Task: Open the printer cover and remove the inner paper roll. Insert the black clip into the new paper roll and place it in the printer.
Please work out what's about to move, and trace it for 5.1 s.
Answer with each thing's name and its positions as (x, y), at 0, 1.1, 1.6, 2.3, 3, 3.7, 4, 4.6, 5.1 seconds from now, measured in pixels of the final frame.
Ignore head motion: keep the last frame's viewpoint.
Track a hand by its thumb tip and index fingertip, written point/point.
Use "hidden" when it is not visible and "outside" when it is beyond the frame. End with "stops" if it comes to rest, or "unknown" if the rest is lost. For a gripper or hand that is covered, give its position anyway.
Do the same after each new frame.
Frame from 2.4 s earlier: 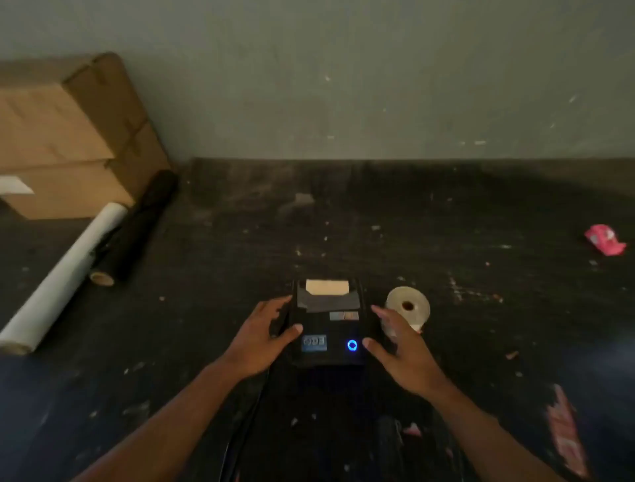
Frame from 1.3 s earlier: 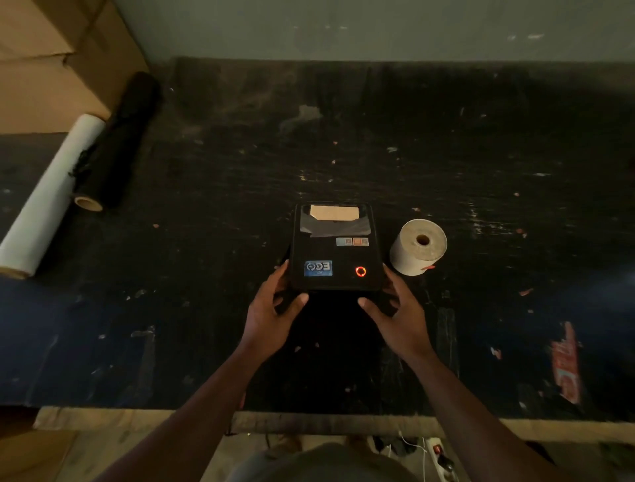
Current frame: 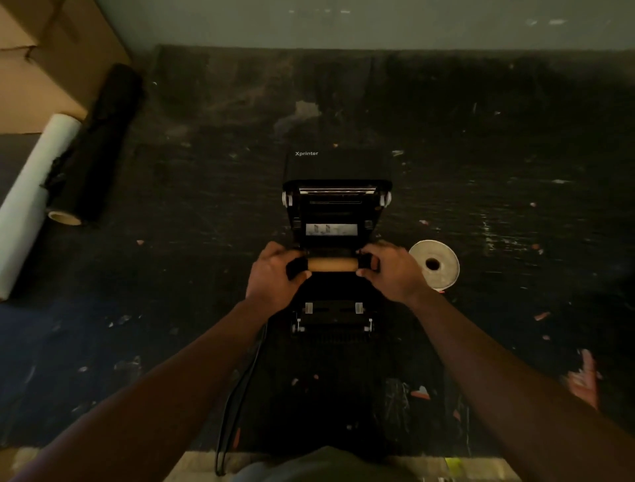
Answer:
empty brown cardboard core: (332, 264) (449, 360) (455, 349) (451, 346) (438, 341) (432, 340) stops
white label paper roll: (434, 265) (434, 265) (434, 265) (434, 265) (434, 265) (436, 270) (444, 275) (437, 294) (409, 285)
black spindle rod: hidden hidden hidden hidden (501, 379) (470, 364) hidden hidden hidden
black plastic end clip: (364, 261) (474, 390) (480, 375) (479, 376) hidden hidden hidden hidden hidden
black plastic end clip: (302, 263) (427, 325) (426, 325) hidden hidden hidden hidden hidden hidden
small orange tape tab: (438, 293) (438, 293) (438, 293) (438, 293) (438, 293) (446, 286) (450, 282) (460, 310) (442, 329)
left hand: (307, 276)/(302, 254) (434, 343)/(428, 326) (429, 335)/(423, 313) (429, 336)/(442, 318) (427, 340)/(432, 321) (448, 290)/(429, 266) (453, 268)/(423, 264) (440, 284)/(418, 285) (393, 272)/(390, 284)
right hand: (360, 272)/(358, 249) (464, 368)/(464, 358) (480, 351)/(483, 348) (466, 377)/(475, 361) (524, 407)/(528, 391) (468, 383)/(478, 369) (482, 348)/(492, 337) (464, 315)/(469, 311) (425, 335)/(429, 328)

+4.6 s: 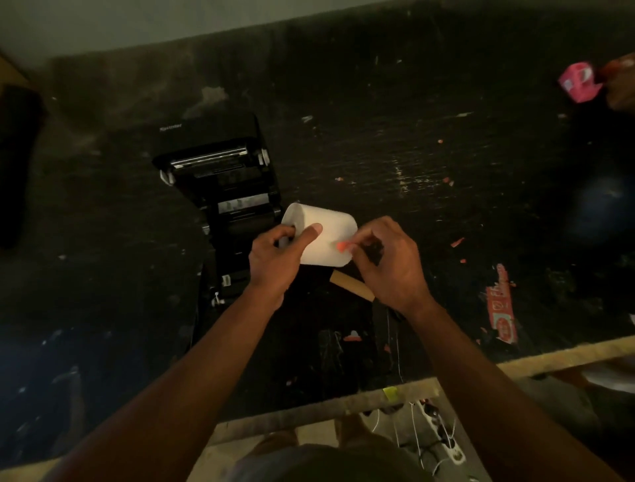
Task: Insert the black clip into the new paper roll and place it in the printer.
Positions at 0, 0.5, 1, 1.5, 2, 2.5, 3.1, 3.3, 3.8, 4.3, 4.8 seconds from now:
white label paper roll: (320, 236) (285, 231) (269, 254) (268, 264) (285, 262) (289, 265) (292, 266) (286, 266) (291, 268) (298, 274) (293, 275)
black spindle rod: hidden hidden hidden (386, 239) (360, 245) (349, 253) (333, 260) (326, 257) (329, 260) hidden hidden
black plastic end clip: hidden hidden (395, 306) (395, 306) hidden hidden hidden (398, 289) (394, 262) (339, 261) (325, 258)
small orange tape tab: (342, 245) (345, 271) (347, 289) stops
left hand: (317, 224)/(308, 233) (268, 222)/(269, 235) (240, 253)/(241, 250) (232, 264)/(246, 260) (252, 262)/(264, 256) (260, 262)/(265, 258) (262, 267)/(266, 259) (255, 266)/(258, 260) (256, 267)/(262, 258) (267, 270)/(276, 264) (261, 267)/(281, 260)
right hand: (349, 249)/(351, 244) (345, 283)/(350, 275) (367, 272)/(369, 258) (416, 218)/(420, 206) (403, 241)/(409, 232) (379, 245)/(380, 233) (399, 255)/(397, 254) (392, 300)/(406, 282) (387, 270)/(398, 260) (344, 274)/(350, 255) (326, 274)/(336, 254)

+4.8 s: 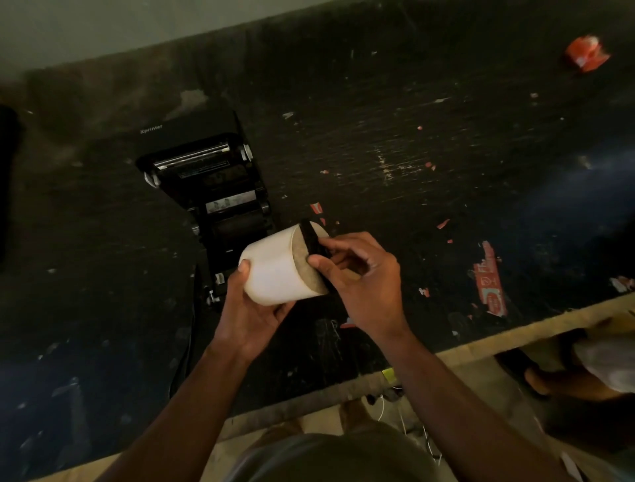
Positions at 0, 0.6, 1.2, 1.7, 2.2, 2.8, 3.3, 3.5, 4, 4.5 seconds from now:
white label paper roll: (284, 264) (329, 248) (407, 211) (419, 224) (423, 232) (373, 226) (281, 243) (226, 268) (197, 255) (227, 225)
black spindle rod: hidden (285, 248) (370, 207) (383, 218) (385, 226) (332, 223) hidden hidden hidden hidden
black plastic end clip: (314, 244) hidden hidden hidden hidden hidden (323, 234) (263, 249) (234, 244) (258, 217)
black plastic end clip: hidden hidden hidden hidden (334, 211) (323, 224) hidden hidden hidden hidden
left hand: (251, 259)/(271, 252) (306, 242)/(296, 248) (319, 246)/(316, 224) (325, 251)/(318, 227) (336, 209)/(329, 200) (317, 221)/(319, 206) (243, 260)/(251, 242) (198, 291)/(204, 276) (179, 281)/(170, 265) (209, 246)/(196, 233)
right hand: (316, 259)/(323, 240) (346, 237)/(355, 241) (435, 199)/(430, 206) (446, 217)/(457, 214) (448, 226)/(460, 221) (393, 216)/(397, 220) (295, 236)/(320, 224) (232, 264)/(263, 243) (211, 258)/(227, 238) (243, 232)/(256, 214)

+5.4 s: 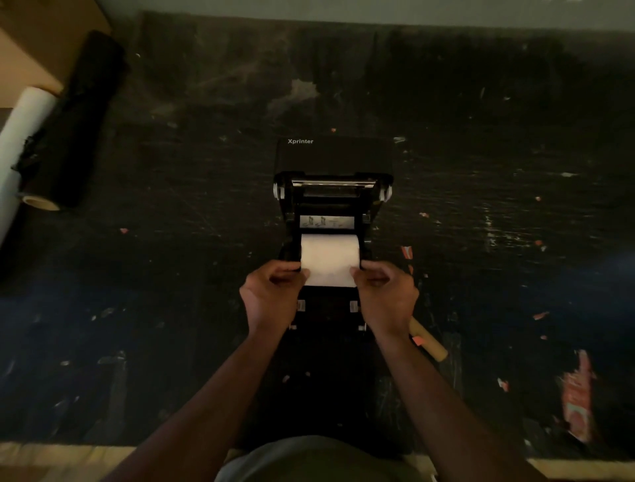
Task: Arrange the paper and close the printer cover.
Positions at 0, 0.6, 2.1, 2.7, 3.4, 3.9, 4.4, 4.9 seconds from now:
black printer cover: (332, 173) (332, 173) (332, 173) (332, 173) (332, 173) (332, 173) (332, 173) (336, 190)
white label paper roll: (329, 259) (330, 260) (330, 263) (330, 264) (330, 266) (329, 272) (327, 361) (327, 361)
left hand: (306, 272)/(299, 264) (308, 276)/(304, 278) (305, 300)/(289, 293) (310, 326)/(317, 303) (303, 328)/(312, 324) (300, 356)/(313, 352) (285, 296)/(286, 278) (291, 180)/(290, 182)
right hand: (354, 269)/(359, 265) (355, 280)/(357, 277) (328, 326)/(326, 306) (339, 326)/(335, 321) (355, 329)/(347, 325) (359, 360)/(347, 356) (376, 295)/(368, 288) (388, 165)/(386, 177)

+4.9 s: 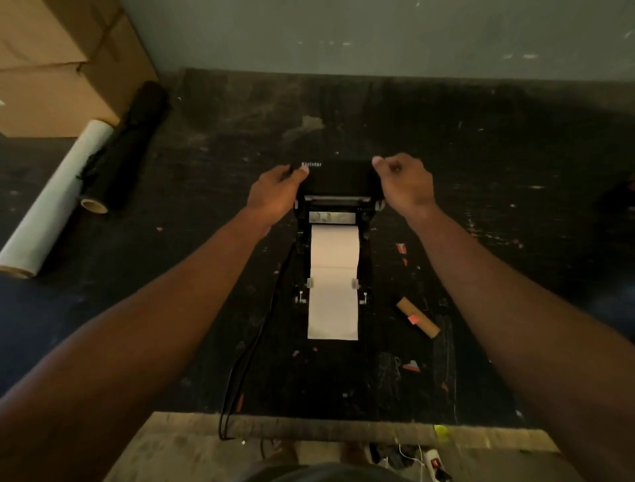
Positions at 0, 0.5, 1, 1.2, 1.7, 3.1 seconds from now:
black printer cover: (339, 179) (334, 256) stops
left hand: (306, 166)/(304, 173) (299, 294)/(289, 265) (298, 301)/(289, 273) stops
right hand: (377, 156)/(377, 169) (371, 294)/(382, 272) (369, 302)/(380, 280) stops

